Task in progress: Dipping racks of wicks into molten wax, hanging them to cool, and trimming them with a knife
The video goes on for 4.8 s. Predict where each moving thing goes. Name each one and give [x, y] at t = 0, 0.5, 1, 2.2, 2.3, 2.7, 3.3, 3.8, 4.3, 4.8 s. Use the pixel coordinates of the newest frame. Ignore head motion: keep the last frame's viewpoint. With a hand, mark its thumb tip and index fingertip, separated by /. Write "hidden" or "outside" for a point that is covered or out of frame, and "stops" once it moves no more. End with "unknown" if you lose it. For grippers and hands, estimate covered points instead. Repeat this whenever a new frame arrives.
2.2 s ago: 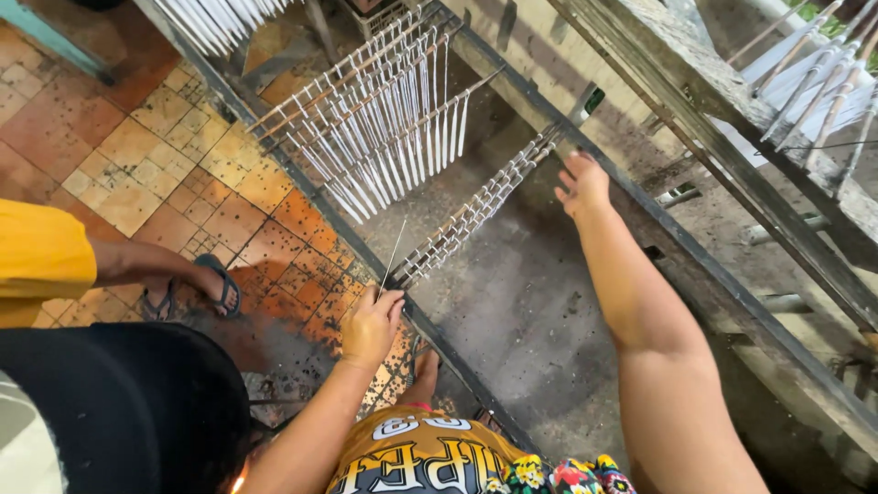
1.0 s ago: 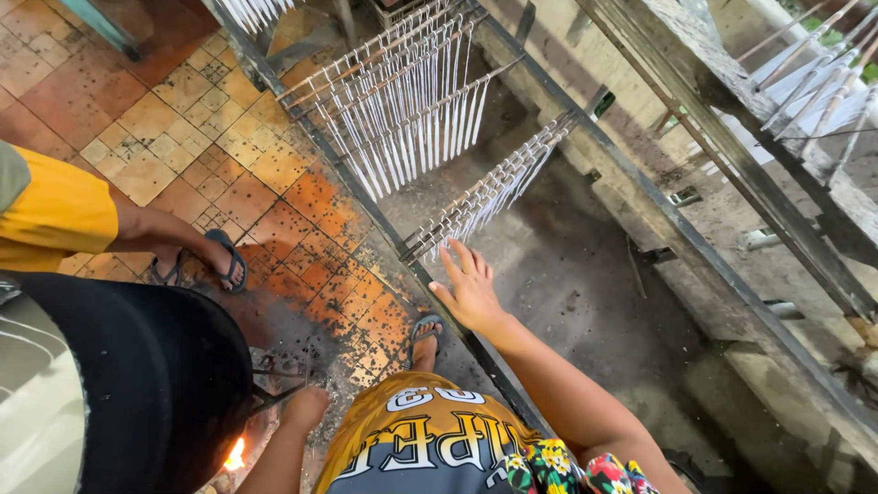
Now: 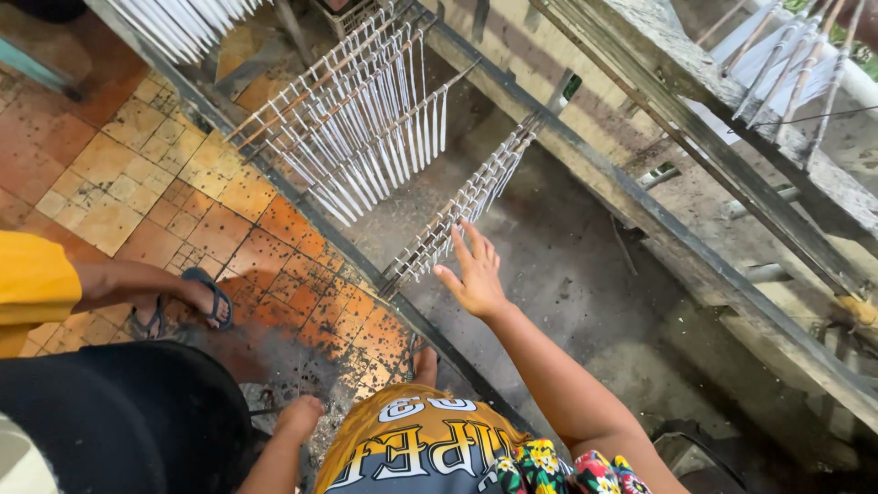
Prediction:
knife with black handle: hidden [307, 362] [305, 330] [285, 298] [276, 274] [380, 257] [388, 262] [411, 235] [434, 212] [452, 190]
left hand: [324, 406]/[322, 409] [327, 381]/[329, 383] [324, 352]/[328, 346] [310, 322]/[284, 297] [302, 296]/[276, 277] [349, 277]/[359, 273] [362, 276]/[370, 268] [387, 251]/[393, 245] [409, 225]/[417, 219] [429, 204]/[436, 197]
right hand: [437, 267]/[453, 227] [451, 244]/[471, 206] [464, 227]/[483, 194] [589, 166]/[587, 172] [587, 158]/[611, 162] [495, 294]/[496, 278] [495, 320]/[496, 303] [501, 316]/[503, 299] [521, 317]/[524, 301] [531, 315]/[534, 300]

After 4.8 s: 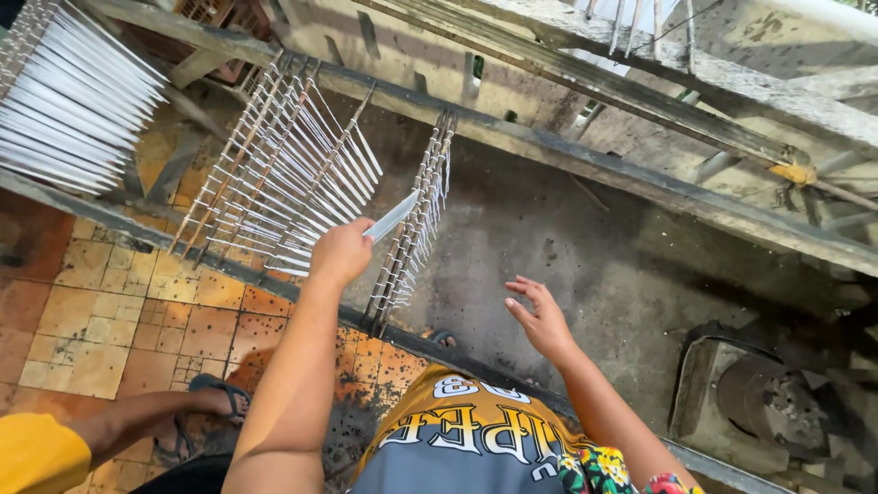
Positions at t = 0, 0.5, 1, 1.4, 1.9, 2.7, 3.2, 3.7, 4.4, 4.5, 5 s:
knife with black handle: [388, 220] [398, 200] [409, 173] [408, 131] [398, 164] [383, 204] [377, 226] [374, 256] [365, 277] [365, 286] [360, 304]
left hand: [372, 242]/[377, 231] [380, 216]/[384, 206] [390, 185]/[396, 182] [391, 155]/[394, 151] [380, 183]/[385, 173] [370, 228]/[372, 217] [370, 253]/[372, 242] [365, 287]/[365, 276] [358, 315]/[360, 303] [357, 322]/[359, 309] [352, 340]/[353, 325]

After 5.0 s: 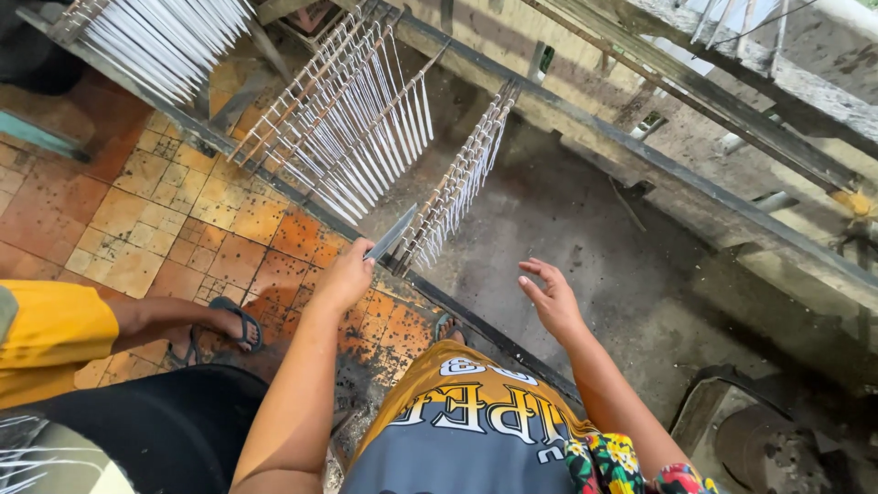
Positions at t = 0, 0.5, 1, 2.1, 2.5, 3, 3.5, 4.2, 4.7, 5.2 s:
knife with black handle: [390, 235] [387, 237] [378, 251] [379, 246] [387, 232] [401, 213] [415, 195] [435, 159] [444, 154] [443, 154]
left hand: [375, 264]/[378, 253] [373, 268]/[377, 258] [360, 273]/[364, 266] [357, 267]/[362, 261] [367, 257]/[372, 252] [382, 234]/[386, 230] [396, 211]/[397, 208] [415, 176]/[416, 171] [426, 169]/[427, 166] [426, 169]/[426, 164]
right hand: [521, 280]/[521, 266] [522, 279]/[521, 266] [521, 277]/[520, 265] [525, 276]/[524, 263] [524, 277]/[523, 265] [529, 278]/[529, 265] [534, 278]/[534, 265] [539, 273]/[540, 261] stops

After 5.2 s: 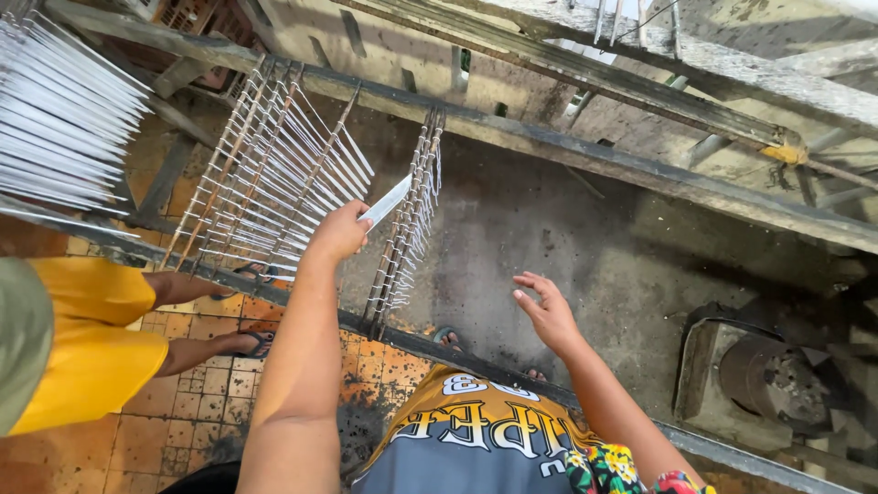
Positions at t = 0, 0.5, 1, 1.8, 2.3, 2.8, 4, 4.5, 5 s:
knife with black handle: [384, 203] [390, 188] [398, 164] [323, 370] outside outside outside outside outside
left hand: [370, 224]/[370, 218] [377, 209]/[376, 203] [384, 181]/[383, 177] [351, 399]/[339, 386] outside outside outside unknown
right hand: [516, 294]/[513, 280] [520, 294]/[518, 280] [532, 294]/[531, 281] [537, 332]/[527, 316] [515, 448]/[524, 449] outside outside outside outside

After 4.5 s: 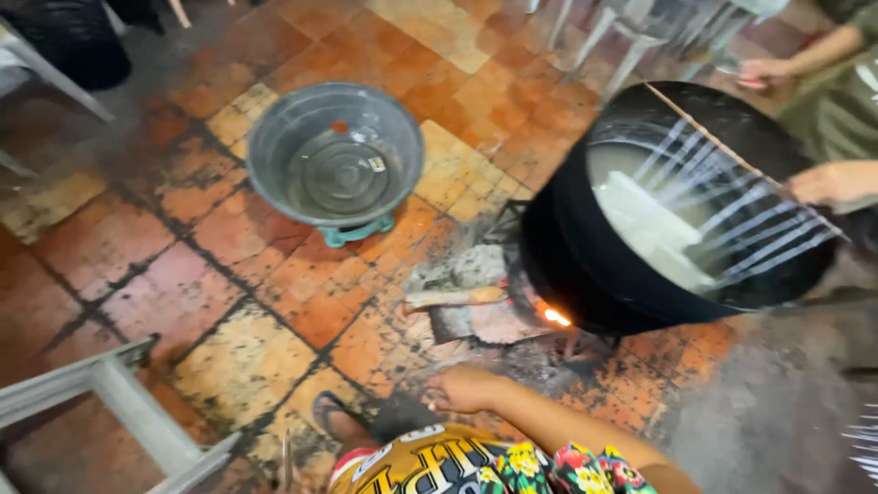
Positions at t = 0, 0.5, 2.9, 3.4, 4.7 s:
knife with black handle: [270, 439] [104, 443] hidden outside [512, 141]
right hand: [435, 405]/[429, 391] [399, 380]/[400, 375] [269, 49]/[271, 54] outside [458, 91]/[458, 95]

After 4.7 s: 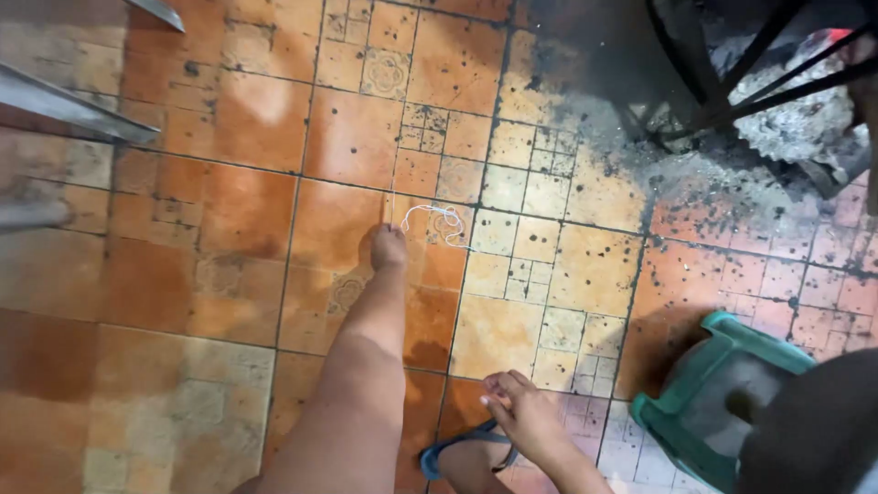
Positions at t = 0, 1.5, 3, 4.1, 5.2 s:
loose white wick string: [436, 217] hidden hidden outside hidden

